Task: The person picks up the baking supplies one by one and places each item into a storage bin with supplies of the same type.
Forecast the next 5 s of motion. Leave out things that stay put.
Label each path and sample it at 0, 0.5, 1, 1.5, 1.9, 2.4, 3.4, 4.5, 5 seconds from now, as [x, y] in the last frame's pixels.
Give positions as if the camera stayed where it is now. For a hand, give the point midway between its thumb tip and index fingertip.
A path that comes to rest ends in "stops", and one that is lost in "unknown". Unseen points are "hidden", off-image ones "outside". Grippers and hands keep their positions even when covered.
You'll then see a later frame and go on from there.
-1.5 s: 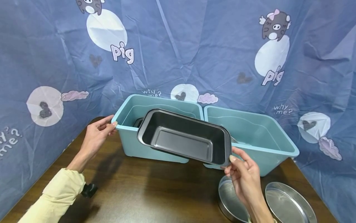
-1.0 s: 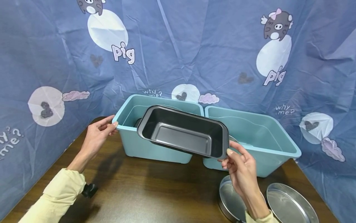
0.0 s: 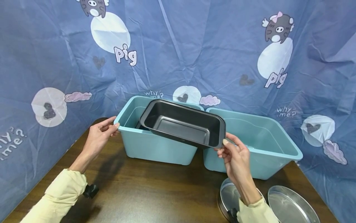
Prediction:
black rectangular loaf pan: [182, 125] [181, 120] [177, 116] [174, 118] [176, 122] [164, 127] stops
left hand: [120, 120] [120, 120] [120, 120] [119, 120] [120, 120] [120, 120] [120, 120] [129, 143] [149, 151]
right hand: [219, 135] [216, 131] [211, 126] [204, 122] [196, 118] [201, 120] [204, 126] [216, 135] [225, 140]

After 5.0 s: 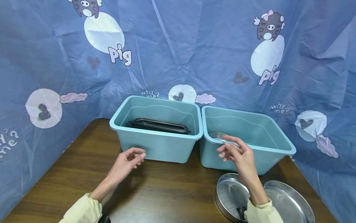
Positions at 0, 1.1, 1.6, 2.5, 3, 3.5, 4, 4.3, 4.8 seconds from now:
left hand: [145, 151] [163, 160] [169, 161] [186, 164] [194, 167] [199, 168] [204, 170] [208, 174] [211, 179]
right hand: [220, 137] [237, 145] [247, 148] [263, 153] [271, 153] [284, 152] [290, 152] [292, 149] [290, 145]

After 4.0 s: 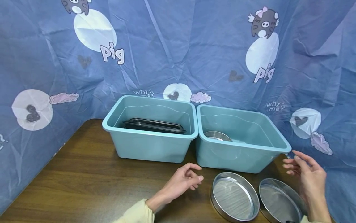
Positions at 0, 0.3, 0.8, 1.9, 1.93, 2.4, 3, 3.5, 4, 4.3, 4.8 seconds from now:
left hand: [200, 170] [203, 174] [206, 178] [210, 179] [210, 180] [211, 181] [213, 182] [213, 183] [213, 182] [213, 181] [213, 179]
right hand: [285, 150] [287, 147] [285, 143] [279, 142] stops

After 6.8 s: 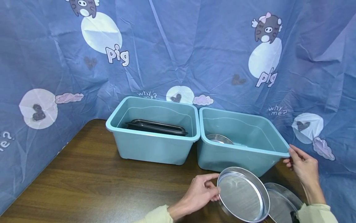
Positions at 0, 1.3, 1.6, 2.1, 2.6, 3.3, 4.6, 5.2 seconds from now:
round metal flour sieve: [243, 195] [247, 186] [249, 182] [249, 175] [252, 174] [257, 163] [250, 142] [249, 134]
left hand: [217, 178] [220, 169] [221, 166] [221, 160] [224, 158] [226, 149] [222, 133] [222, 128]

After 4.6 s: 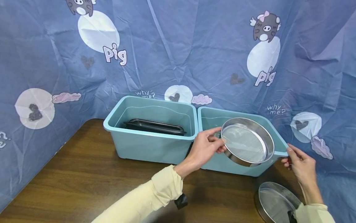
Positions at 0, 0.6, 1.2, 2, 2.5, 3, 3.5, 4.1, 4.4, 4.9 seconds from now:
round metal flour sieve: [247, 142] [246, 134] [243, 129] [241, 125] [223, 136] stops
left hand: [221, 133] [220, 128] [218, 123] [218, 121] [222, 123] [224, 126] [228, 133] [238, 150] [239, 157] [242, 169]

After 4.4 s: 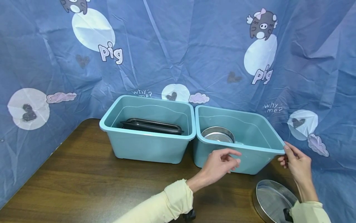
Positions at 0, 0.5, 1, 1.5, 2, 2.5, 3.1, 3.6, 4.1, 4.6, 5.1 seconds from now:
left hand: [236, 155] [239, 168] [242, 179] [247, 186] [251, 192] [251, 191] [250, 191] [253, 192] stops

